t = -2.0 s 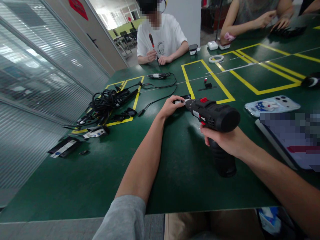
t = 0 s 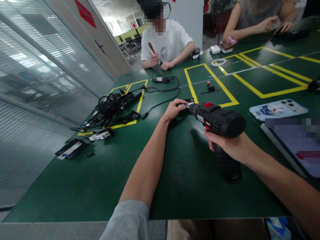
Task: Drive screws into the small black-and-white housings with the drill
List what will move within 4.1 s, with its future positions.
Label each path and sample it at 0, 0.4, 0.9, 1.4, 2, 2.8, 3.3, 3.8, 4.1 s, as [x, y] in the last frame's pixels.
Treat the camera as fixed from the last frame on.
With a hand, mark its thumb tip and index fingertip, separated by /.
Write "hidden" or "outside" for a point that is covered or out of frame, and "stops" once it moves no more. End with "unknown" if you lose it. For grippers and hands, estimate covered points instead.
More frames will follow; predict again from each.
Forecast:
right hand: [205, 137]/[210, 145] [205, 137]/[209, 144] [204, 134]/[204, 135] [208, 135]/[207, 135] [208, 136]/[206, 137] [207, 136]/[206, 137] [205, 137]/[206, 139] [203, 139]/[205, 142] [203, 140]/[208, 145]

